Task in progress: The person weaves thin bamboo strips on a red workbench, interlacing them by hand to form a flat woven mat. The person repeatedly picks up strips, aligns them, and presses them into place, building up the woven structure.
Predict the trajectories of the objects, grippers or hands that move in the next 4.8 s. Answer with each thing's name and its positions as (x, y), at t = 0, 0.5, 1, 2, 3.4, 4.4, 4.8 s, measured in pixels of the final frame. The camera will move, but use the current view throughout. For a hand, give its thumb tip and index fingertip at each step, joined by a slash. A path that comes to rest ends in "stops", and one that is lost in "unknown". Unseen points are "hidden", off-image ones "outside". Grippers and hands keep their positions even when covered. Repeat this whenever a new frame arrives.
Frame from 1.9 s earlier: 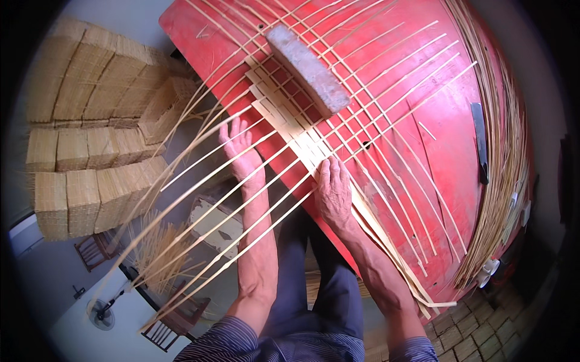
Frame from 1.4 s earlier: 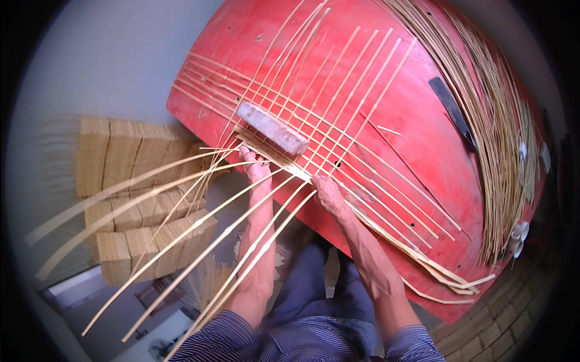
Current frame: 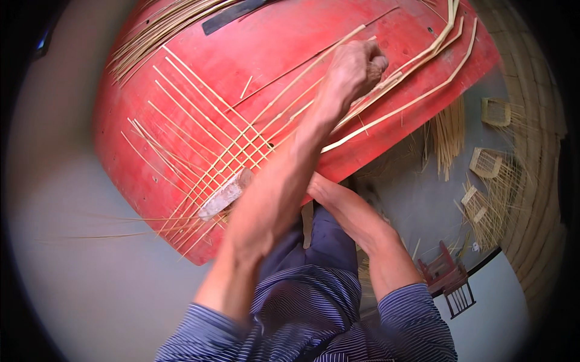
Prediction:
woven bamboo mat: (231, 163) (258, 179) (258, 179) (258, 179) (258, 179) (246, 190) (249, 191)
bunch of wide bamboo strips: (394, 100) (377, 120) (375, 107) (387, 113) (374, 121) (370, 119) (366, 120)
left hand: (374, 65)/(373, 68) (325, 138)/(321, 137) (322, 142)/(317, 136) (320, 143)/(320, 138) (228, 118)/(224, 109) (291, 164)/(295, 157) (294, 161)/(299, 155)
right hand: (278, 174)/(275, 173) (353, 128)/(349, 133) (347, 130)/(348, 132) (340, 128)/(336, 126) (346, 125)/(338, 126) (333, 136)/(330, 132) (332, 134)/(329, 130)

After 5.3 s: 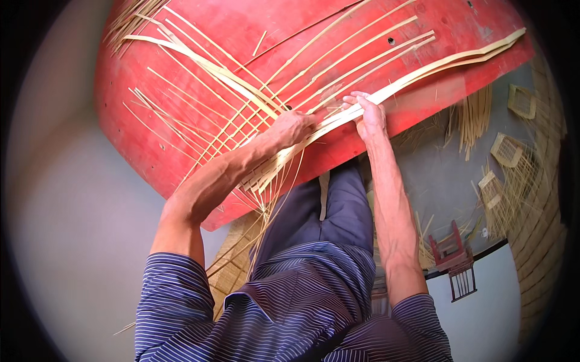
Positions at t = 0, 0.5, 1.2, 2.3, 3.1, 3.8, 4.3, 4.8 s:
woven bamboo mat: (261, 158) (259, 148) (264, 155) (266, 156) (265, 153) (273, 144) stops
bunch of wide bamboo strips: (399, 85) (397, 83) (312, 83) (306, 67) (229, 73) (248, 60) (243, 63) (251, 55)
left hand: (312, 131)/(315, 128) (293, 156)/(304, 146) (303, 148)/(301, 144) (296, 136)/(306, 123) (282, 125)/(270, 106) (274, 106)/(283, 95) (271, 104)/(280, 95) (277, 97)/(282, 87)
right hand: (359, 96)/(353, 92) (358, 91)/(355, 90) outside (297, 148)/(301, 139) (300, 151)/(307, 123) (302, 147)/(300, 124) (301, 147)/(300, 124) (301, 147)/(292, 132)

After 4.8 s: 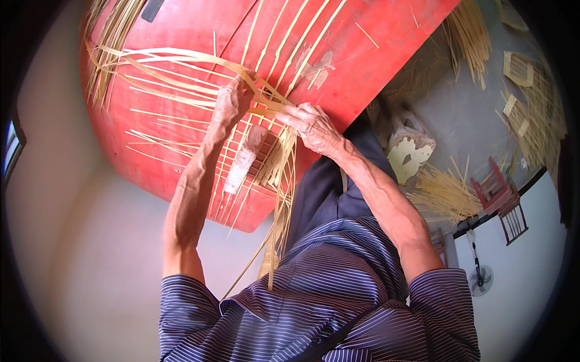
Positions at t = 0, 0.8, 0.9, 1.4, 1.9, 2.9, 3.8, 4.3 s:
woven bamboo mat: (267, 134) (266, 134) (266, 135) (267, 136) (267, 138) (260, 138) (250, 119) (248, 124)
bunch of wide bamboo strips: (208, 62) (214, 43) (213, 44) (214, 43) (208, 50) (198, 60) stops
left hand: (252, 88)/(254, 77) (282, 66)/(297, 64) (281, 69)/(296, 66) (288, 70)/(302, 62) (257, 63)/(262, 75) (234, 77)/(258, 99) (279, 126)/(278, 121) (276, 127)/(275, 121)
right hand: (296, 127)/(280, 116) (297, 130)/(278, 117) (297, 130)/(278, 117) (298, 125)/(277, 117) (297, 126)/(278, 117) (299, 124)/(284, 107) (292, 106)/(299, 115) (285, 105)/(294, 111)

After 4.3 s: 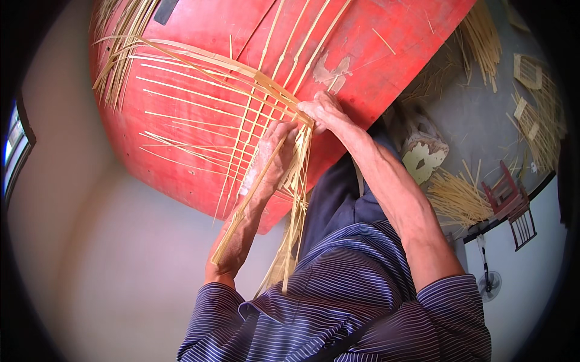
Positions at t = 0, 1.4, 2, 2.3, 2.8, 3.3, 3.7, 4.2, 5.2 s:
woven bamboo mat: (267, 127) (275, 130) (274, 129) (278, 128) (279, 129) (278, 125) (274, 134) (271, 146) (284, 146)
bunch of wide bamboo strips: (217, 63) (218, 58) (206, 65) (207, 62) (220, 43) (219, 36) (203, 42) (192, 74) (241, 52)
left hand: (296, 132)/(295, 125) (266, 93)/(265, 85) (265, 89)/(265, 93) (255, 81)/(257, 84) (263, 74)/(263, 62) (274, 74)/(279, 64) (277, 65)/(259, 55) (259, 75)/(248, 73) (314, 100)/(300, 90)
right hand: (304, 109)/(312, 116) (304, 121)/(291, 103) (301, 123)/(289, 105) (304, 125)/(288, 108) (306, 95)/(303, 79) (292, 83)/(291, 73) (286, 112)/(282, 87) (294, 108)/(291, 90) (303, 104)/(301, 88)

